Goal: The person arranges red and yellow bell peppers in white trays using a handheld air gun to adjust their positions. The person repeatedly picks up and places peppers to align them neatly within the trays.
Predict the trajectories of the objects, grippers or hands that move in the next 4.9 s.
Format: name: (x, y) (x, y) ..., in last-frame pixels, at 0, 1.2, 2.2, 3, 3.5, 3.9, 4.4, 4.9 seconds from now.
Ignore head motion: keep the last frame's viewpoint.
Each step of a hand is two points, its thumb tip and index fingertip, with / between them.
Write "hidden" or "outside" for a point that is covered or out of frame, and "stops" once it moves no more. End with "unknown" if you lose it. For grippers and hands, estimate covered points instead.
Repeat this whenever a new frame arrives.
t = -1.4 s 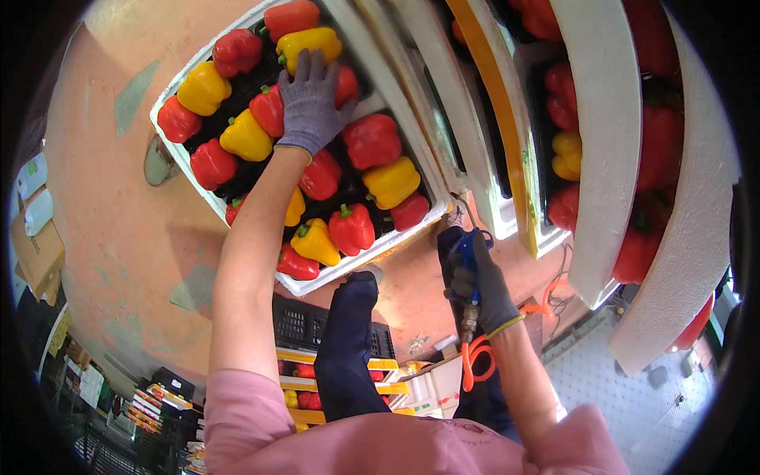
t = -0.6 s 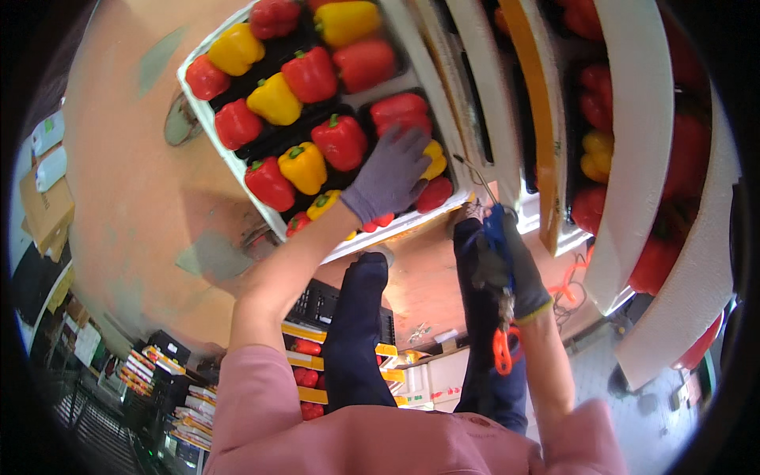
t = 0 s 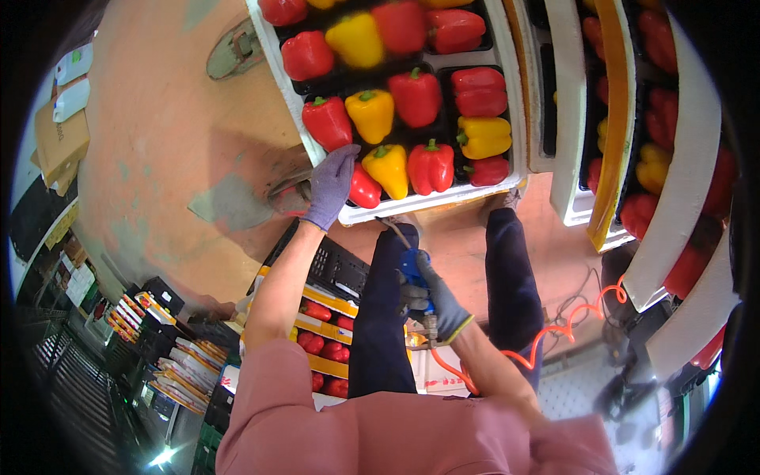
blue air gun with orange hose: (414, 273) (438, 222) (395, 144) (438, 58) (310, 36) outside outside outside
left hand: (352, 160)/(356, 148) (413, 105)/(434, 70) (363, 51)/(367, 5) (368, 79)/(375, 28) (352, 93)/(347, 59) (327, 24)/outside outside (294, 85)/(260, 85)
right hand: (424, 255)/(403, 280) (447, 194)/(419, 221) (406, 106)/(379, 146) (451, 25)/(412, 53) (294, 4)/(292, 47) outside outside outside/(502, 8)

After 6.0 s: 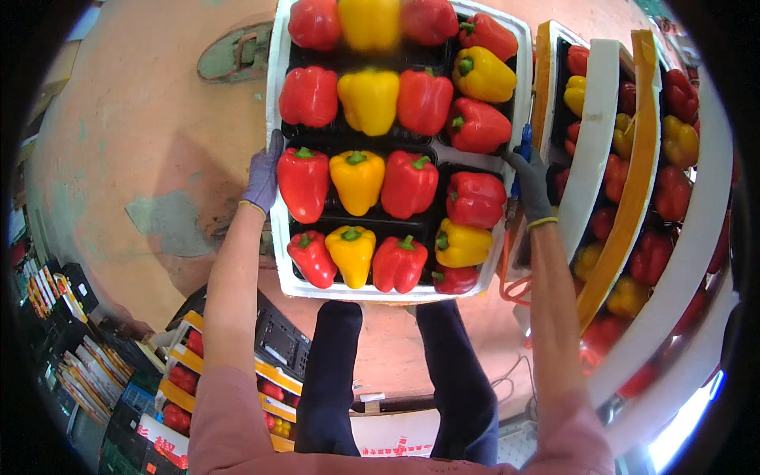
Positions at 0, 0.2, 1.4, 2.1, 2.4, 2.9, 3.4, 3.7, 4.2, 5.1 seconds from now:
blue air gun with orange hose: (522, 154) (531, 160) (300, 153) (287, 173) (376, 234) (457, 200) (461, 293) (403, 285) (431, 345) (442, 282)
white foam tray of bell peppers: (392, 145) (388, 144) (210, 176) (219, 171) (245, 162) (238, 163) (213, 170) stops
left hand: (279, 132)/(291, 147) (282, 132)/(293, 146) (143, 199)/(151, 206) (163, 189)/(172, 190) (162, 189)/(172, 184) (162, 205)/(172, 198) (185, 209)/(173, 203) (324, 226)/(323, 208) (365, 241)/(385, 210) (389, 250)/(401, 227)
right hand: (510, 151)/(512, 147) (523, 142)/(518, 139) (286, 156)/(290, 147) (276, 183)/(280, 167) (358, 238)/(368, 224) (433, 198)/(463, 219) (445, 270)/(447, 298) (391, 262)/(392, 292) (435, 314)/(416, 334) (429, 267)/(427, 284)

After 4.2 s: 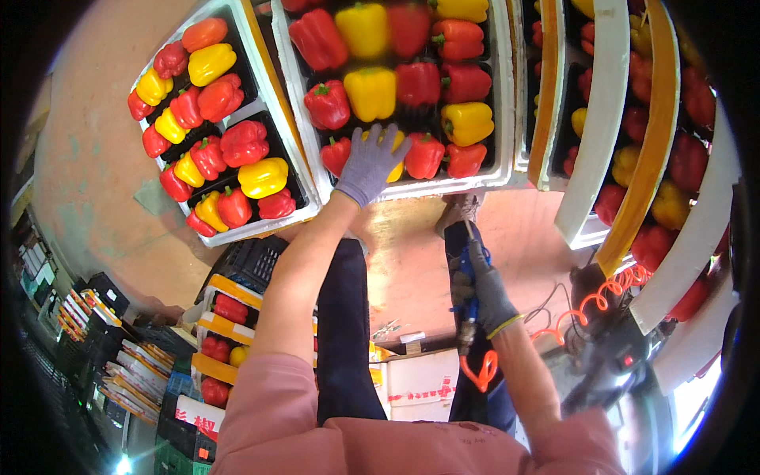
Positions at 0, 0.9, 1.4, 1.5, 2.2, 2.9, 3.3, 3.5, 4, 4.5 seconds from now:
blue air gun with orange hose: (471, 273) (476, 203) (512, 253) (520, 238) (534, 66) (531, 11) (517, 56) (510, 97) (423, 127) (417, 132)
left hand: (388, 171)/(404, 134) (414, 177)/(424, 150) (429, 178)/(431, 141) (437, 170)/(435, 132) (476, 123)/(465, 83) (494, 57)/(469, 17) (482, 90)/(468, 52) (415, 85)/(414, 60) (370, 50)/(399, 9) (340, 63)/(351, 14)
right hand: (473, 238)/(455, 263) (461, 187)/(460, 207) (500, 228)/(493, 252) (511, 214)/(503, 239) (529, 27)/(515, 52) outside/(505, 4) (486, 29)/(498, 70) (482, 59)/(484, 101) (413, 77)/(392, 114) (399, 81)/(389, 122)

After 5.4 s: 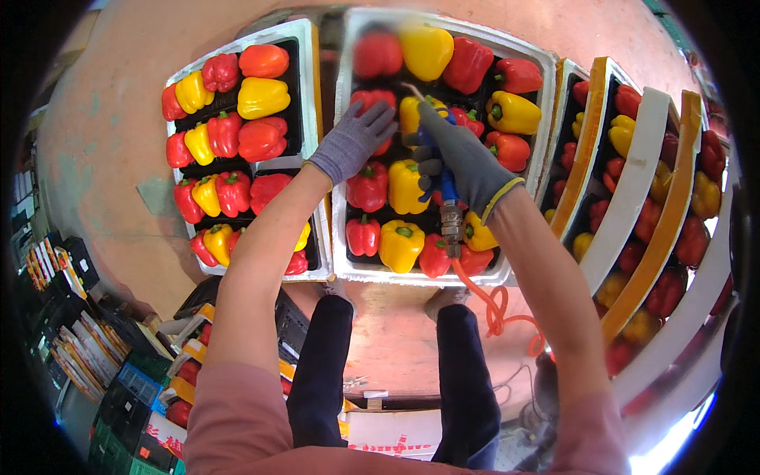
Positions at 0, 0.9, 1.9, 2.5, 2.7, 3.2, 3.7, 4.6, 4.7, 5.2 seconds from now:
blue air gun with orange hose: (439, 148) (545, 108) (468, 248) (443, 313) (436, 314) (464, 303) (495, 267) (413, 231) (408, 208) (507, 151)
left hand: (365, 156)/(395, 121) (444, 69)/(432, 23) (423, 69)/(418, 30) (363, 207)/(383, 166) (364, 199)/(381, 155) (407, 208)/(428, 165) (402, 212)/(428, 172) (394, 248)/(403, 234) (391, 244)/(397, 224) (386, 220)/(389, 187)
right hand: (428, 103)/(424, 138) (535, 65)/(524, 91) (462, 211)/(448, 243) (444, 273)/(427, 299) (440, 275)/(420, 301) (471, 268)/(448, 290) (509, 230)/(481, 248) (419, 181)/(407, 207) (414, 160)/(398, 189) (519, 106)/(490, 119)

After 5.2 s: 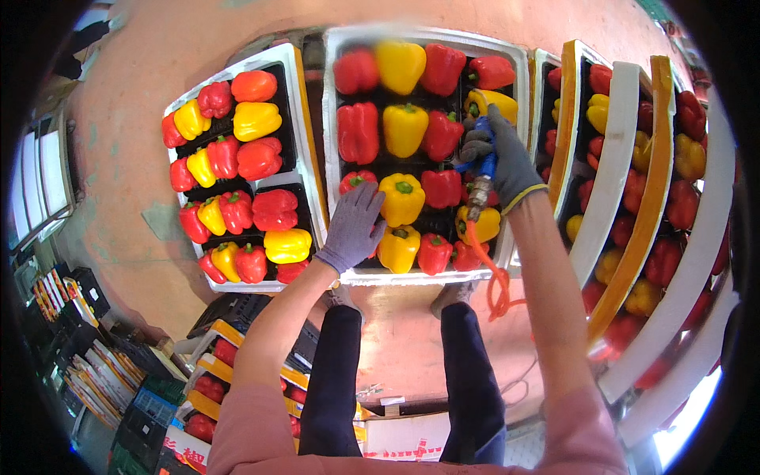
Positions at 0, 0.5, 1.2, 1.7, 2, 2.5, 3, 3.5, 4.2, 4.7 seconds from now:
blue air gun with orange hose: (484, 145) (486, 95) (563, 106) (547, 259) (523, 313) (495, 352) (498, 348) (427, 340) (462, 267) (466, 191)
left hand: (381, 223)/(380, 192) (378, 238)/(375, 213) (362, 344)/(357, 328) (340, 378)/(334, 361) (344, 379)/(337, 364) (350, 380)/(345, 365) (359, 358)/(354, 344) (346, 313)/(337, 296) (394, 265)/(386, 230) (297, 265)/(281, 245)
right hand: (490, 100)/(465, 117) (472, 53)/(465, 78) (553, 79)/(547, 100) (553, 219)/(535, 239) (522, 279)/(509, 300) (490, 322)/(483, 338) (500, 319)/(489, 335) (426, 308)/(415, 326) (467, 226)/(444, 252) (460, 145)/(447, 176)

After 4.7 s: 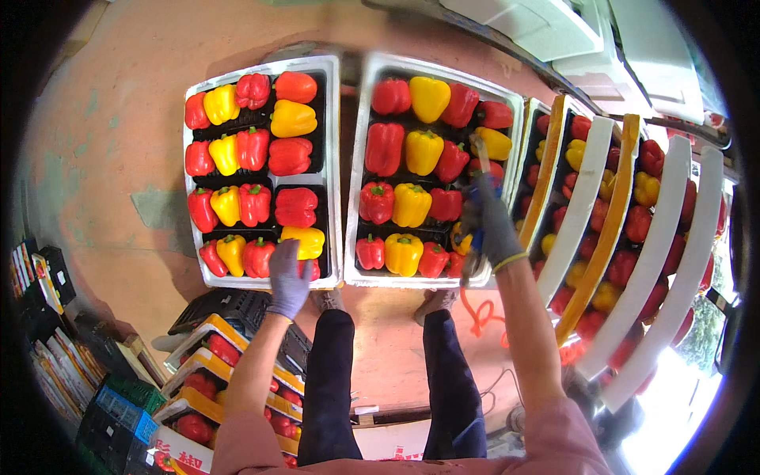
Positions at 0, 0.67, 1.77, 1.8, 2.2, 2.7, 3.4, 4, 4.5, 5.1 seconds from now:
blue air gun with orange hose: (481, 204) (491, 210) (344, 191) (331, 194) (357, 311) (368, 153) (355, 161) (373, 164) (543, 220) (548, 222)
white foam tray of bell peppers: (261, 176) (267, 179) (280, 174) (281, 172) (283, 174) (287, 171) (277, 174) (271, 179) (418, 195) (439, 179)
left hand: (309, 262)/(297, 241) (208, 246)/(198, 241) (197, 234)/(196, 236) (198, 233)/(196, 235) (193, 235)/(196, 236) (203, 211)/(206, 214) (208, 215)/(213, 214) (184, 226)/(190, 222) (311, 233)/(303, 215) (356, 199)/(346, 206)
right hand: (481, 170)/(466, 192) (484, 179)/(477, 202) (340, 154)/(327, 183) (320, 176)/(314, 201) (327, 315)/(333, 319) (351, 145)/(352, 145) (339, 141)/(344, 148) (355, 151)/(358, 151) (530, 205)/(528, 200) (555, 202)/(545, 208)

